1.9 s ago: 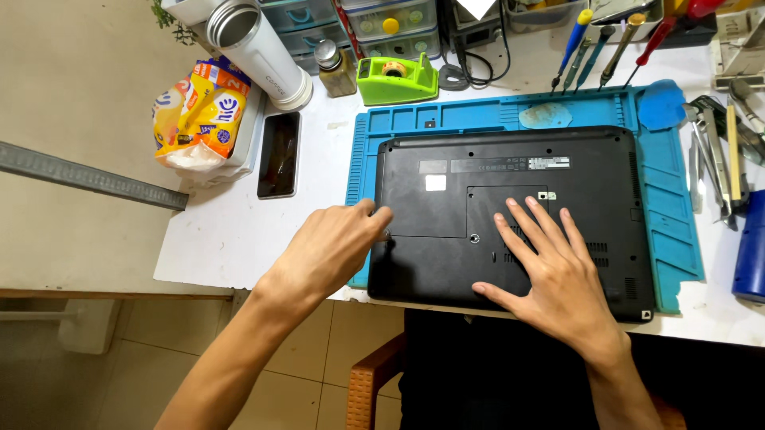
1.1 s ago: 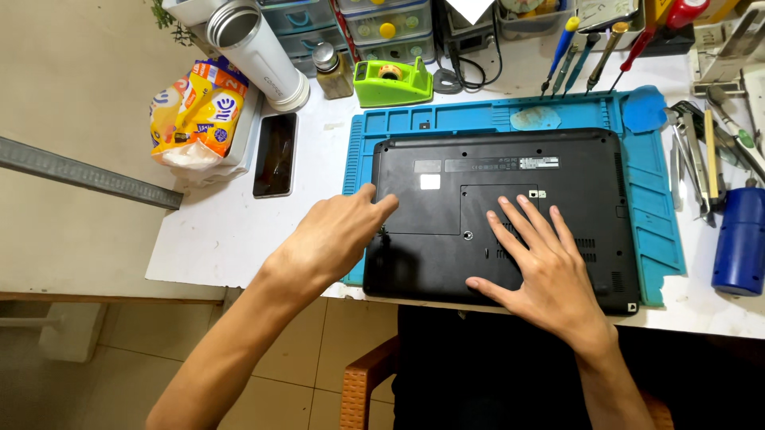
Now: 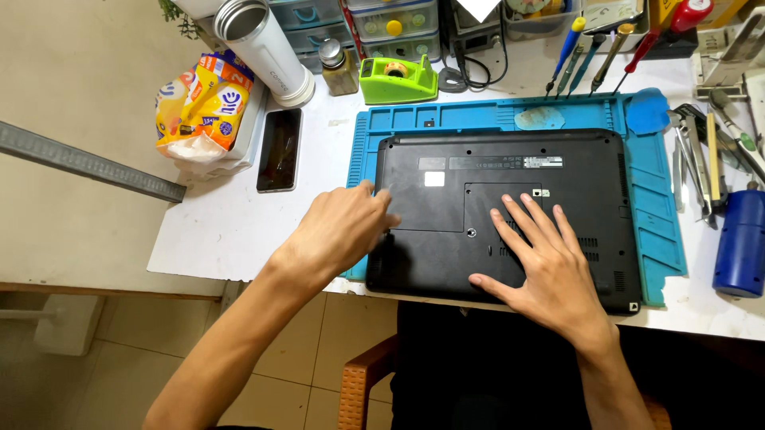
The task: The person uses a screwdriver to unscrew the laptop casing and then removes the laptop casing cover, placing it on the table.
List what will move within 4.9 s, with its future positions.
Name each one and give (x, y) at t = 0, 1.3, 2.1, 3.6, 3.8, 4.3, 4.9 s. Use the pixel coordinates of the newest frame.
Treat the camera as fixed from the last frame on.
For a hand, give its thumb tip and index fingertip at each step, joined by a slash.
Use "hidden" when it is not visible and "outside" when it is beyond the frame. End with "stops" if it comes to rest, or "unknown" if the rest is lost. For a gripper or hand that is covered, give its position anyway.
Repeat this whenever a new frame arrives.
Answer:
small teal and silver screwdriver: hidden (366, 239) (341, 213) stops
left hand: (392, 222)/(376, 212) (362, 243)/(353, 251) (334, 212)/(344, 223) stops
right hand: (472, 280)/(493, 211) (473, 278)/(488, 213) (390, 239)/(395, 232) (395, 228)/(398, 230) (402, 225)/(392, 228) (393, 228)/(393, 226) (397, 224)/(397, 231)

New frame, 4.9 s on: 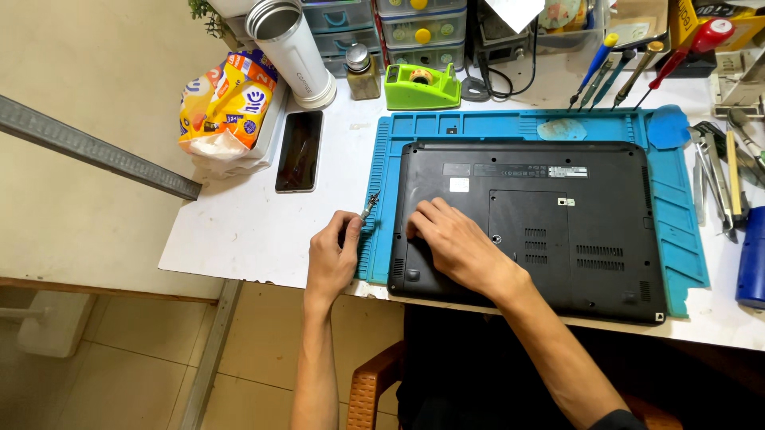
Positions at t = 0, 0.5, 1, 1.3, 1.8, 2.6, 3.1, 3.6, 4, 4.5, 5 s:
small teal and silver screwdriver: (363, 216) (371, 236) (390, 250) (384, 245) (355, 284) (381, 287) hidden hidden hidden hidden hidden
left hand: (355, 220)/(363, 228) (373, 230)/(377, 233) (397, 254)/(394, 249) (383, 244)/(389, 247) (353, 284)/(356, 279) (348, 290)/(364, 298) (366, 272)/(374, 295) (369, 289)/(394, 268) (358, 266)/(364, 286) (357, 282)/(385, 271) (361, 282)/(378, 272)
right hand: (420, 231)/(420, 237) (426, 237)/(425, 232) (501, 252)/(496, 217) (499, 253)/(497, 219) (495, 285)/(495, 218) (562, 297)/(566, 231) (559, 306)/(565, 233) stops

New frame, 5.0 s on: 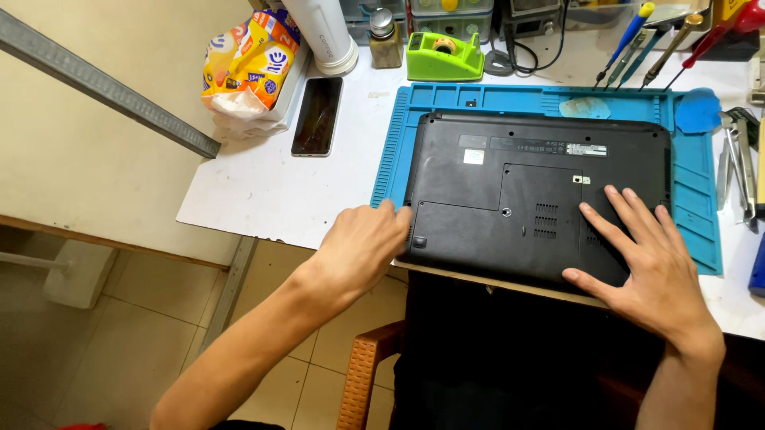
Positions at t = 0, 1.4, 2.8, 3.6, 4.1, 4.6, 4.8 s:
left hand: (373, 242)/(391, 233) (355, 253)/(395, 227) (410, 240)/(385, 244) (366, 245)/(387, 245) (359, 259)/(403, 226) (364, 243)/(383, 248) (392, 234)/(365, 240)

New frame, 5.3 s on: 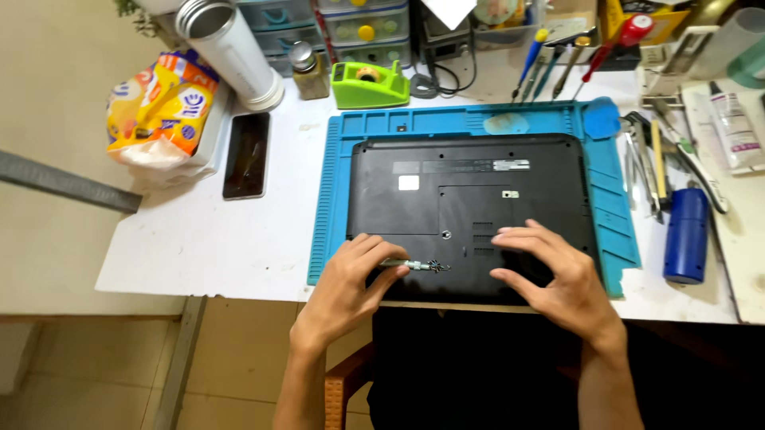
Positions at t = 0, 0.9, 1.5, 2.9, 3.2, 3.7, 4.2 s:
small teal and silver screwdriver: (405, 264) (484, 240) (335, 202) (348, 191) (324, 204) stops
left hand: (408, 269)/(411, 261) (467, 258)/(470, 245) (326, 213)/(320, 213) (344, 208)/(343, 194) (352, 208)/(344, 192) (370, 208)/(350, 195) (376, 208)/(348, 189)
right hand: (492, 272)/(493, 244) (493, 256)/(483, 240) (487, 311)/(492, 235) (552, 221)/(588, 175) (562, 221)/(587, 179) (590, 218)/(615, 185) (604, 204)/(604, 169)

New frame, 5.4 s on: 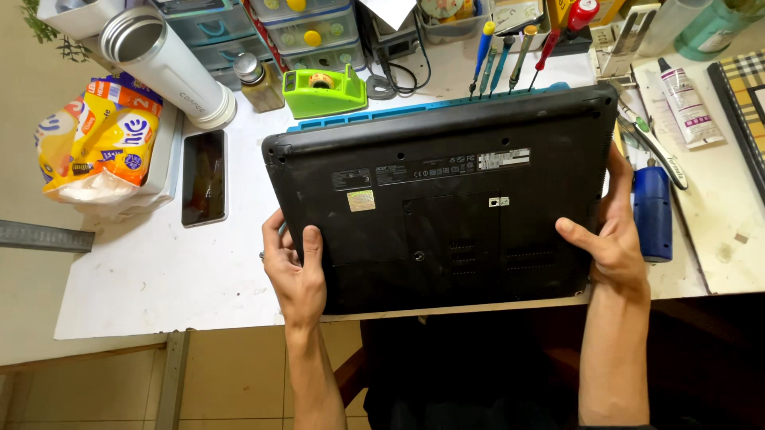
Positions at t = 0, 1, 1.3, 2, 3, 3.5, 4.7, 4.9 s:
black laptop: (443, 210) (443, 206) (446, 205) (446, 209) (449, 213) (449, 217) (463, 224) (458, 223)
left hand: (312, 227)/(294, 207) (319, 222)/(298, 206) (323, 224)/(300, 208) (323, 239)/(292, 210) (332, 239)/(296, 210) (331, 246)/(292, 216) (325, 277)/(278, 245) (319, 264)/(278, 231)
right hand: (560, 220)/(607, 142) (554, 213)/(594, 139) (554, 209)/(593, 137) (558, 210)/(591, 139) (571, 231)/(620, 150) (571, 234)/(621, 153) (606, 230)/(637, 153) (596, 240)/(640, 160)

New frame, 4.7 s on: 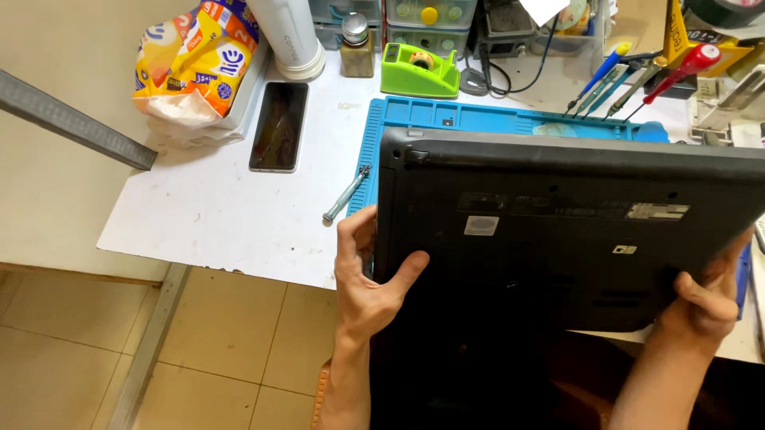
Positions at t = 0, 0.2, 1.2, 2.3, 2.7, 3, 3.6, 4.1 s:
black laptop: (556, 236) (551, 234) (546, 226) (516, 213) (526, 211) stops
small teal and silver screwdriver: (347, 195) (347, 195) (347, 195) (347, 195) (347, 195) (347, 195) (347, 195) (375, 175)
left hand: (423, 254)/(379, 210) (414, 240)/(378, 196) (388, 208)/(368, 178) (398, 186)/(382, 173) (418, 177)/(396, 165) (417, 179)/(393, 174) (411, 176)/(382, 187) (413, 185)/(387, 193)
right hand: (685, 278)/(744, 210) (674, 286)/(746, 217) (706, 328)/(731, 209) (621, 238)/(651, 192) (613, 224)/(650, 181) (611, 228)/(657, 174) (608, 239)/(648, 178) (531, 313)/(547, 237)

